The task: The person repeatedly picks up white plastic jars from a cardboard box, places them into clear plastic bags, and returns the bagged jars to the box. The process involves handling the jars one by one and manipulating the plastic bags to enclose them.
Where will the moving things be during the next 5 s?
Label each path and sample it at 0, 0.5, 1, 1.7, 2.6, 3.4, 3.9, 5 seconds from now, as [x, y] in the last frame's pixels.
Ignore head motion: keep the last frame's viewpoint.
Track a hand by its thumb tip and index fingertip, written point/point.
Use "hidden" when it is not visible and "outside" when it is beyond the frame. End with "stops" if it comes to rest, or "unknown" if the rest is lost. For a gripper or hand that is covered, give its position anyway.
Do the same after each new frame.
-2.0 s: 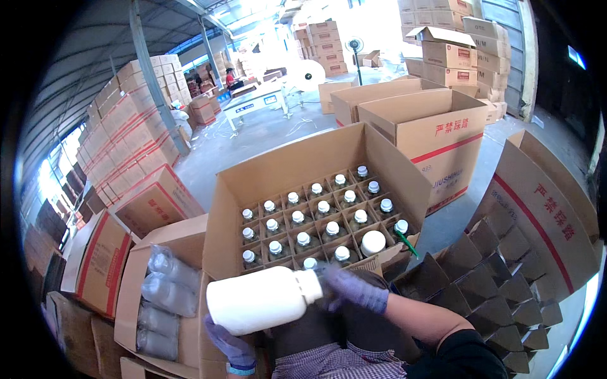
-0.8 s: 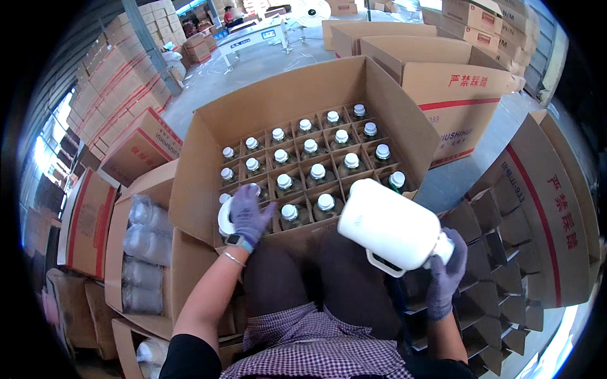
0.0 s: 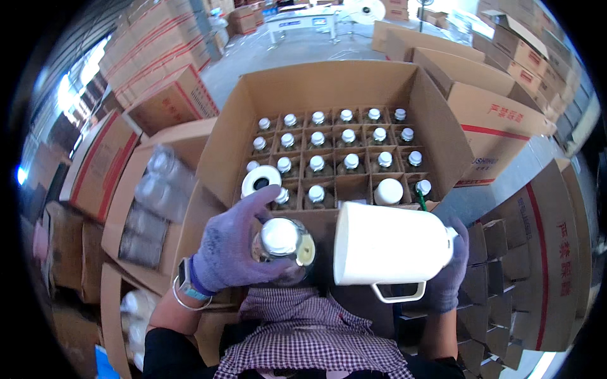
white plastic flask shell with handle: [391, 244] [315, 284] [284, 289] [274, 308] [254, 240] [269, 240] [306, 269] [316, 289]
white cup-shaped flask cap: [388, 191] [388, 191] [388, 191] [388, 191] [389, 189] [332, 245] hidden hidden
white flask base with black center: [261, 183] [261, 183] [261, 183] [261, 183] [261, 183] [261, 183] [266, 177] [300, 226]
glass flask liner with white stopper: [283, 250] [273, 292] [333, 298] [288, 299] [287, 224] [231, 232] [314, 253] hidden
left hand: [291, 262]/[274, 189] [281, 312]/[273, 285] [281, 283]/[279, 250] [273, 285]/[279, 256] [210, 256]/[222, 238] [247, 281]/[237, 258] [287, 198]/[277, 169] [324, 261]/[299, 217]
right hand: [443, 240]/[440, 229] [371, 242]/[366, 236] [321, 319]/[329, 277] [277, 342]/[289, 284] [380, 190]/[384, 173] [337, 235]/[326, 239] [321, 260]/[319, 236] [312, 223]/[311, 204]

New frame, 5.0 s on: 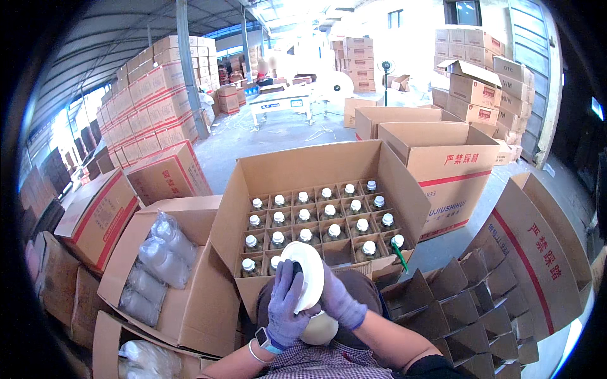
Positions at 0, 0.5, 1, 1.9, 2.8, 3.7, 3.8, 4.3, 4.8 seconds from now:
white plastic flask shell with handle: [318, 325] [311, 315] [310, 304] [309, 313] [320, 337] [332, 328] [328, 326] [303, 318] [307, 345]
white cup-shaped flask cap: hidden [318, 343] [317, 346] [320, 355] hidden hidden hidden [308, 359] hidden
white flask base with black center: [301, 275] [307, 289] [306, 268] [305, 282] [328, 308] [354, 311] [345, 308] [303, 283] [314, 292]
left hand: [321, 304]/[299, 270] [304, 299]/[303, 284] [301, 273]/[300, 270] [270, 277]/[280, 272] [306, 322]/[297, 300] [327, 350]/[305, 317] [317, 341]/[305, 313] [272, 307]/[288, 311] [301, 333]/[309, 316]
right hand: [308, 276]/[305, 263] [317, 297]/[313, 283] [317, 271]/[313, 271] [317, 289]/[309, 264] [329, 335]/[302, 298] [341, 278]/[336, 279] [344, 278]/[332, 276] [324, 258]/[309, 266] [320, 344]/[288, 326]

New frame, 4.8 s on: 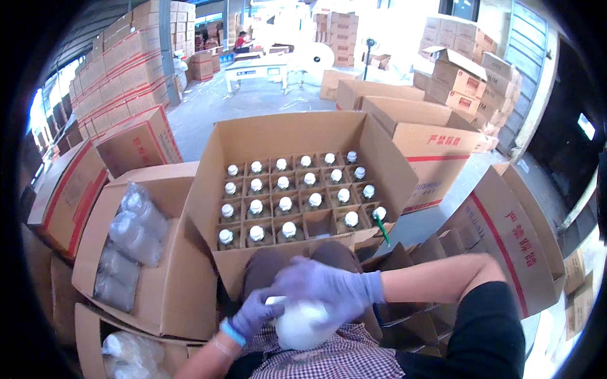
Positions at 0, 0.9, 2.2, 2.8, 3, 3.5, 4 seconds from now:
white plastic flask shell with handle: [303, 322] [318, 307] [300, 282] [308, 275] [308, 275] [308, 275] [312, 280]
white flask base with black center: [306, 264] [334, 283] [294, 245] [300, 245] [300, 245] [300, 245] hidden
clear plastic bag: hidden outside outside [194, 202] [305, 189] [293, 208] [314, 248]
left hand: [295, 310]/[298, 291] [313, 317]/[301, 291] unknown
right hand: [317, 321]/[282, 303] [327, 304]/[304, 273] [321, 260]/[306, 246] [254, 315]/[242, 240] [277, 233]/[279, 213] [315, 203]/[319, 198] [331, 292]/[332, 286]

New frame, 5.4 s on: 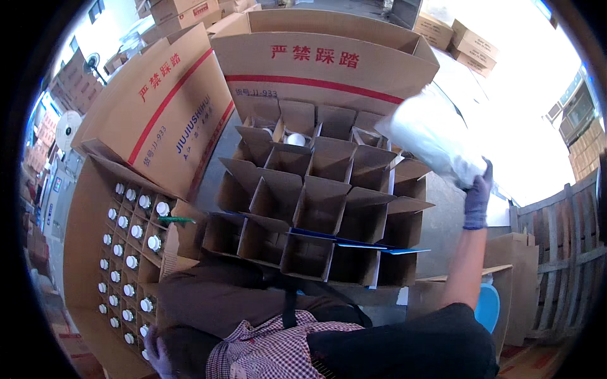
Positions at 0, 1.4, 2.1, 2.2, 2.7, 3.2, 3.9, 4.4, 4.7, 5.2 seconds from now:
white plastic flask shell with handle: hidden outside hidden hidden [182, 356] [152, 376] [153, 372] [161, 369] [151, 360] [151, 249]
white cup-shaped flask cap: hidden outside hidden hidden [203, 311] [132, 324] [143, 258] stops
white flask base with black center: hidden hidden hidden hidden outside outside outside outside outside [127, 344]
left hand: [158, 339]/[151, 327] outside unknown
right hand: [472, 175]/[477, 154] [295, 139]/[295, 127] [231, 180]/[226, 163] [186, 261]/[169, 245] [203, 324]/[189, 294] [154, 330]/[128, 326] [148, 324]/[163, 323] [166, 337]/[153, 312] [184, 343]/[150, 328] [187, 258]/[183, 215]

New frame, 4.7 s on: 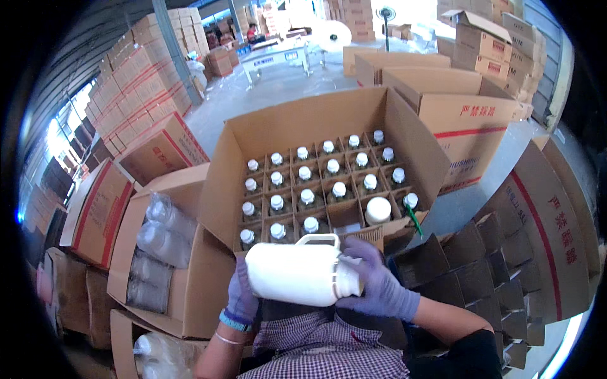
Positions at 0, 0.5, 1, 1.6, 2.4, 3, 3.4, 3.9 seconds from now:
white plastic flask shell with handle: [296, 274] [405, 227] [390, 232] [328, 286] [314, 288] [271, 310] [273, 320] [272, 326]
white flask base with black center: [249, 270] [250, 213] stops
glass flask liner with white stopper: [311, 226] [311, 226] [311, 224] [268, 309] [285, 312] [301, 313] [295, 323] [293, 326]
left hand: [244, 261]/[263, 257] [264, 222]/[251, 211] [311, 230]/[303, 213] [291, 330]/[266, 269] [304, 297]/[297, 271] [290, 311]/[280, 276] [290, 314]/[285, 283] [288, 317]/[287, 288]
right hand: [341, 300]/[338, 262] [425, 266]/[448, 240] [422, 268]/[442, 241] [379, 259]/[374, 234] [361, 307]/[368, 269] [279, 341]/[279, 286] [277, 355]/[271, 299] [281, 354]/[275, 306]

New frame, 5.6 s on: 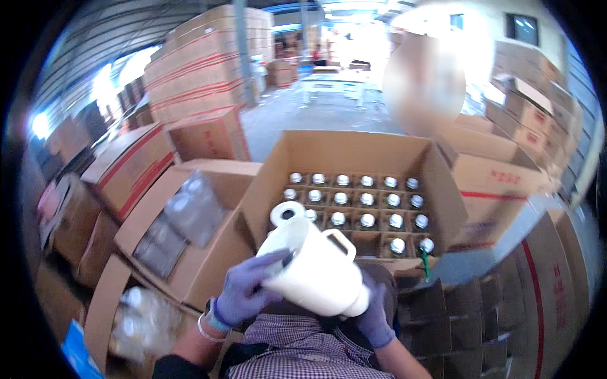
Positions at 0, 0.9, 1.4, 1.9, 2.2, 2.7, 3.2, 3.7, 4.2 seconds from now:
white plastic flask shell with handle: [315, 271] [329, 303] [327, 314] [327, 314] [327, 314] [327, 314] [328, 307] [325, 295] [329, 308]
white cup-shaped flask cap: [358, 300] hidden hidden hidden hidden hidden hidden [323, 332] [326, 331]
white flask base with black center: [287, 214] [287, 213] [317, 239] [330, 269] [332, 272] [339, 264] [336, 278] [334, 254] [335, 261]
glass flask liner with white stopper: [285, 259] [326, 287] [325, 293] hidden hidden hidden hidden hidden hidden
left hand: [287, 294]/[282, 272] [309, 232]/[297, 207] [311, 250]/[316, 241] [320, 270]/[337, 251] [328, 270]/[337, 241] [346, 298]/[346, 263] [327, 303]/[331, 280] [320, 256]/[328, 256] [347, 290]/[347, 273]
right hand: [348, 301]/[356, 275] [346, 301]/[343, 278] [325, 264]/[335, 229] [333, 279]/[347, 249] [336, 272]/[348, 246] [330, 279]/[336, 250] [345, 292]/[346, 273] [342, 260]/[340, 257] [356, 262]/[340, 266]

